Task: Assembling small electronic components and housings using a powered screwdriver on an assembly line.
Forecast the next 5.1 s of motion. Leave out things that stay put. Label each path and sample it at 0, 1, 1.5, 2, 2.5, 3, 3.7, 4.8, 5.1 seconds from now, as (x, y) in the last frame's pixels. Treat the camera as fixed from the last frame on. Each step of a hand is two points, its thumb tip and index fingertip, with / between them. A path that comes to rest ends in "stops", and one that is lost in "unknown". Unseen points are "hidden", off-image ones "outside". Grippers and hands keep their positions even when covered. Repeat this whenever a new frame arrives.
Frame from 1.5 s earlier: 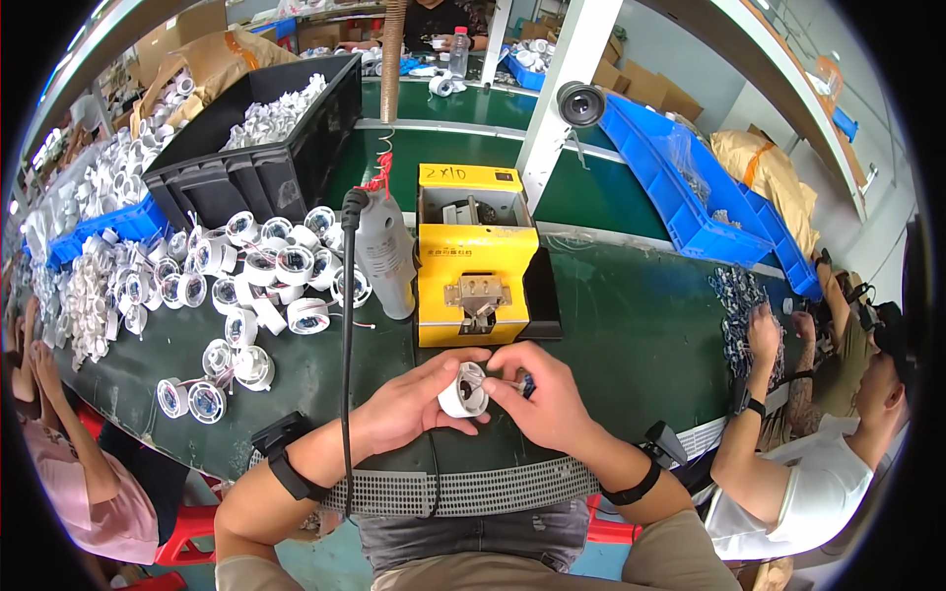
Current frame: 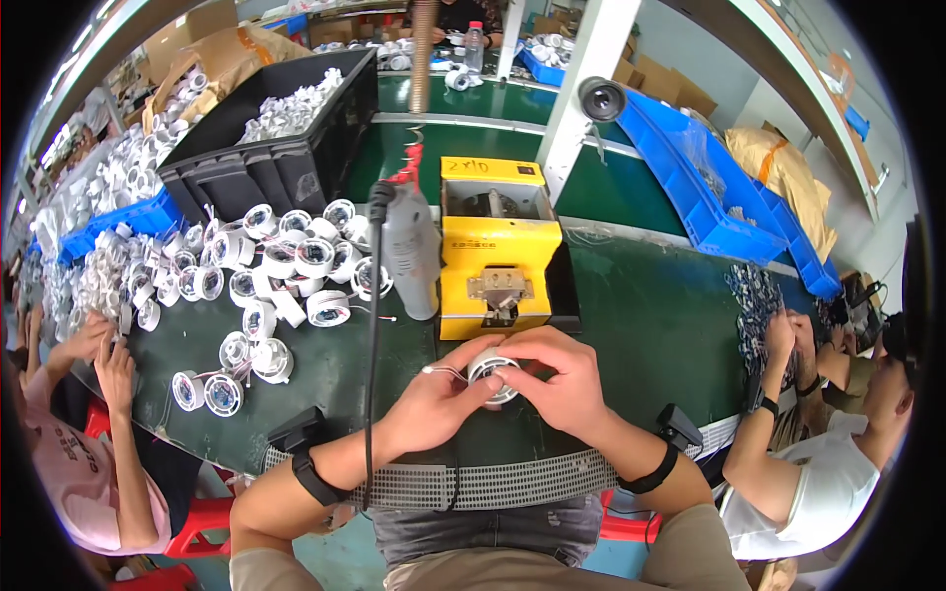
gray electric screwdriver: (411, 251) (614, 209) (599, 227) (566, 282) (553, 303) (397, 253) stops
white round housing with wire: (494, 378) (477, 373) (478, 371) (478, 370) (472, 371) hidden hidden hidden hidden
white round housing with wire: hidden hidden hidden (632, 295) (632, 295) (646, 285) (500, 395) (476, 395) (473, 375)
left hand: (498, 382)/(503, 336) (478, 365)/(487, 353) (480, 364)/(487, 352) (480, 362)/(489, 354) (476, 359)/(482, 349) (282, 285)/(248, 244) (503, 410)/(522, 364) (457, 349)/(491, 370) (439, 347)/(465, 339)
right hand: (503, 375)/(506, 351) (565, 216)/(580, 191) (547, 247)/(560, 215) (515, 314)/(533, 265) (496, 353)/(507, 288) (627, 281)/(650, 264) (520, 389)/(534, 362) (500, 411)/(512, 412) (489, 392)/(493, 396)

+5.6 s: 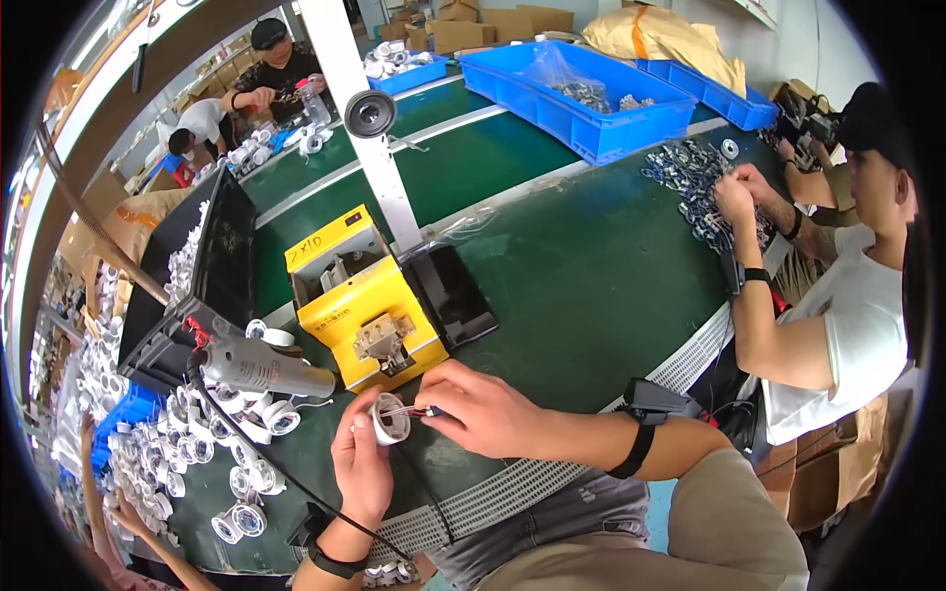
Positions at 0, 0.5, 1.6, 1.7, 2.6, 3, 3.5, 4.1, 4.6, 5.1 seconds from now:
gray electric screwdriver: (263, 366) (263, 366) (273, 360) (306, 325) (371, 254) (382, 340) (372, 344) (401, 334) (286, 365) (286, 365)
white round housing with wire: (390, 418) (402, 432) (413, 440) (414, 441) (418, 414) (414, 414) (410, 417) hidden hidden hidden
white round housing with wire: hidden hidden hidden hidden hidden hidden hidden (588, 197) (588, 197) (477, 337)
left hand: (361, 416)/(376, 390) (389, 438)/(394, 383) (412, 417)/(415, 393) (412, 408)/(420, 387) (420, 407)/(425, 386) (416, 405)/(427, 386) (413, 401)/(427, 388) (288, 400)/(235, 369) (379, 408)/(371, 409) (439, 444)/(441, 408)
right hand: (426, 422)/(425, 405) (427, 428)/(422, 413) (294, 403)/(292, 329) (302, 373)/(308, 296) (353, 283)/(362, 254) (378, 356)/(380, 314) (370, 379)/(371, 340) (386, 379)/(382, 342) (513, 213)/(533, 181) (492, 354)/(475, 299)

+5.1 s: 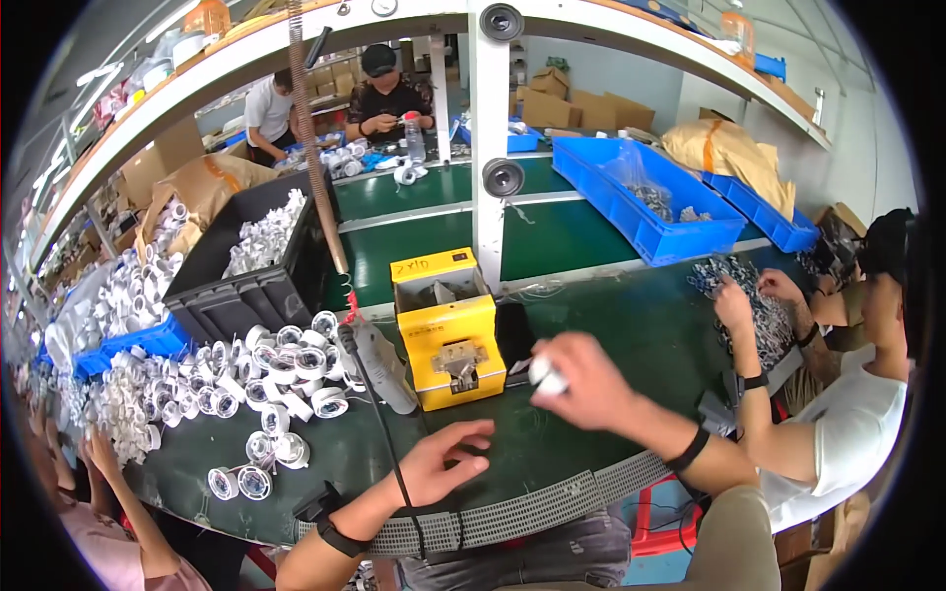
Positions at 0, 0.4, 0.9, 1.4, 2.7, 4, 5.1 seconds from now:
gray electric screwdriver: (381, 366) (381, 366) (381, 366) (381, 366) (381, 366) (542, 281) (513, 283)
white round housing with wire: (547, 374) (468, 428) (461, 432) (462, 432) (469, 429) (448, 430) (447, 428)
left hand: (480, 460)/(487, 432) (475, 457)/(470, 413) (465, 459)/(460, 411) (438, 412)/(471, 413) (450, 436)/(458, 387) (457, 423)/(463, 411) (456, 422)/(463, 412)
right hand: (542, 398)/(543, 349) (475, 457)/(461, 401) (493, 417)/(481, 417) (486, 445)/(495, 440) (476, 445)/(479, 428) (505, 295)/(515, 262) (476, 309)/(481, 288)

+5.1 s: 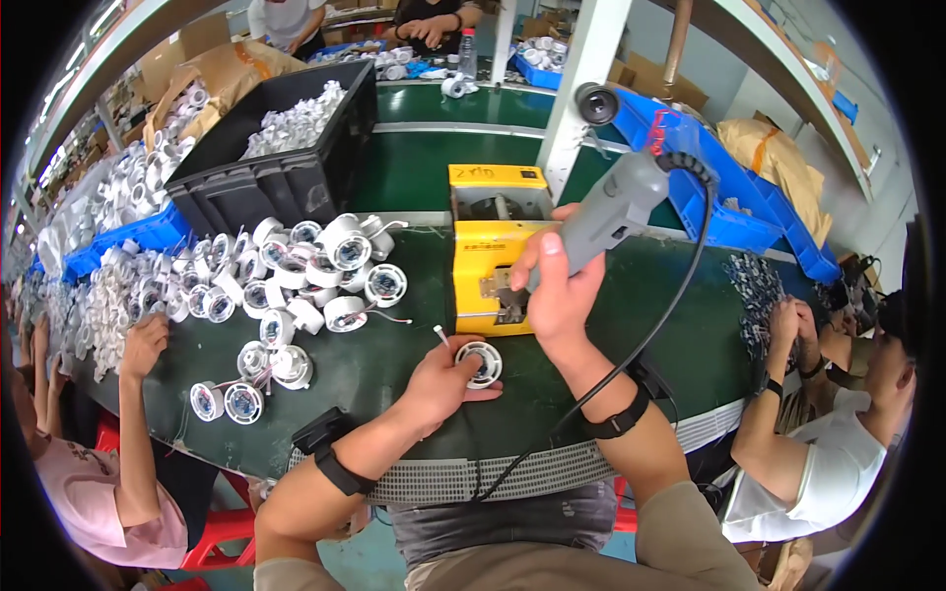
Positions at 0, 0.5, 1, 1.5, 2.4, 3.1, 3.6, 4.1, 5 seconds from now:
gray electric screwdriver: (603, 214) (624, 235) (609, 214) (614, 254) (563, 277) (561, 279) (527, 273) (430, 253) (430, 253)
white round housing with wire: (477, 363) (479, 363) (479, 362) (479, 361) (480, 363) (352, 253) (325, 207) hidden hidden
white round housing with wire: hidden hidden (676, 277) (676, 277) (676, 277) (676, 277) (676, 277) (676, 277) (492, 368)
right hand: (550, 234)/(555, 212) (567, 254)/(570, 221) (559, 225)/(560, 205) (564, 271)/(557, 242) (519, 304)/(518, 270) (504, 314)/(517, 280) (483, 315)/(498, 279) (559, 275)/(578, 250) (528, 357)/(517, 328)

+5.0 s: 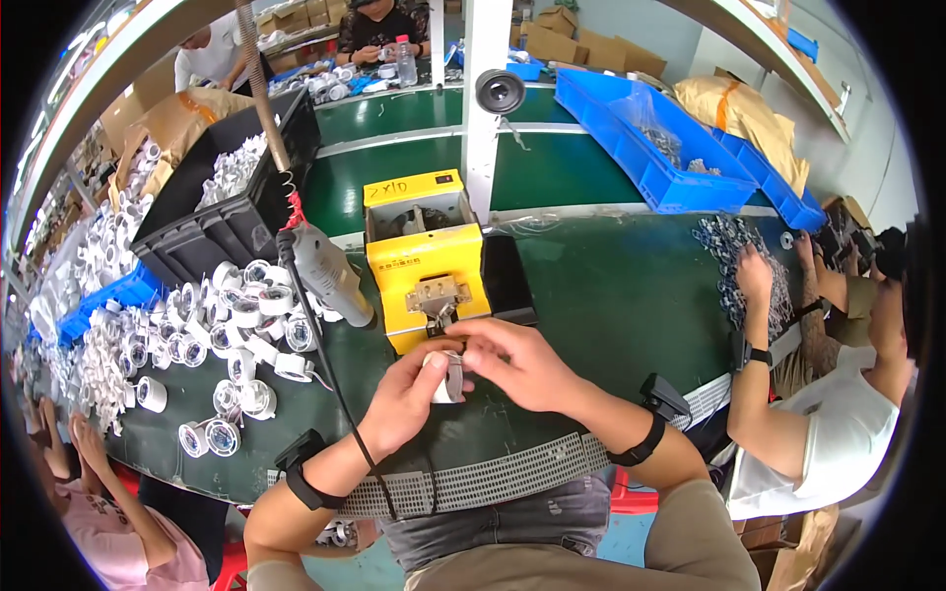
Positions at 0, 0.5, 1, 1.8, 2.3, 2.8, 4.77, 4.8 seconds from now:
gray electric screwdriver: (328, 275) (328, 275) (328, 275) (328, 275) (328, 275) (328, 275) (478, 291) (476, 293)
white round housing with wire: (448, 377) (434, 389) (436, 392) (442, 375) (454, 382) hidden (451, 372) (450, 373)
left hand: (445, 355)/(462, 350) (442, 379)/(440, 357) (406, 341)/(445, 361) (417, 352)/(443, 334) (428, 365)/(441, 319) (454, 381)/(463, 351) (445, 365)/(455, 352) (445, 365)/(455, 352)
right hand: (466, 365)/(454, 337) (467, 390)/(458, 393) (464, 399)/(469, 395) (461, 376)/(456, 365) (461, 377)/(464, 350) (380, 331)/(388, 278) (447, 323)/(456, 282) (447, 324)/(455, 282)

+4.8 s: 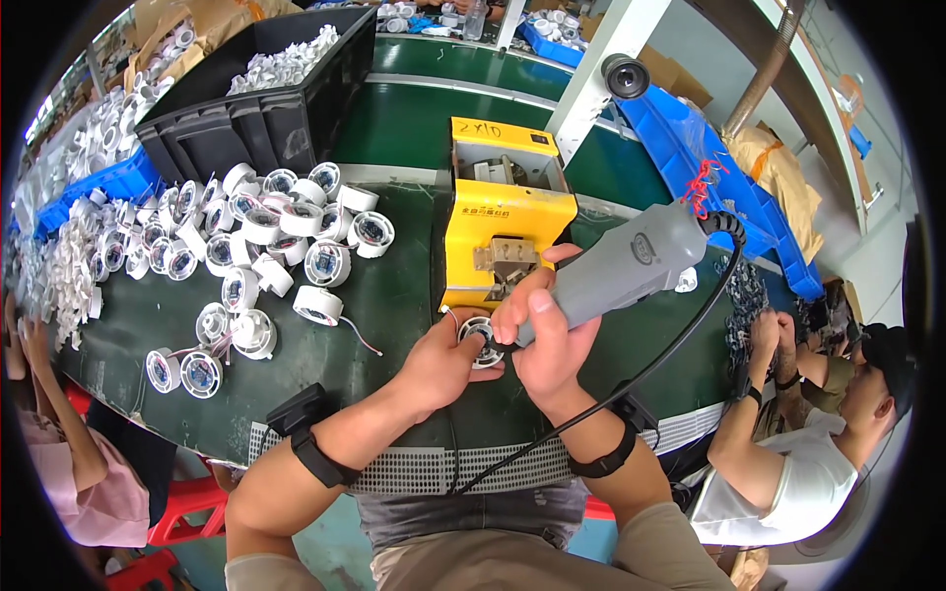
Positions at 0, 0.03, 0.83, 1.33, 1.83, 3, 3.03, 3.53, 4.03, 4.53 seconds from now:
gray electric screwdriver: (621, 269) (620, 270) (410, 219) stops
white round housing with wire: (480, 341) (480, 342) (286, 239) hidden hidden hidden hidden hidden hidden hidden
white round housing with wire: (686, 279) (686, 279) (679, 274) (519, 399) (478, 380) (482, 368) (484, 370) (477, 340) (491, 352) (500, 356)
left hand: (482, 334)/(489, 321) (482, 333)/(489, 321) (299, 259)/(272, 196) (505, 392)/(515, 375) (494, 391)/(500, 349) (478, 339)/(497, 337) (482, 345)/(499, 340) (466, 326)/(484, 309) (485, 358)/(507, 310) (501, 365)/(500, 310)
right hand: (535, 291)/(545, 249) (534, 292)/(545, 250) (660, 273)/(684, 255) (517, 406)/(539, 395) (514, 357)/(512, 339) (507, 392)/(518, 389) (506, 390)/(518, 386) (520, 355)/(522, 337) (504, 362)/(508, 349) (506, 355)/(514, 336)

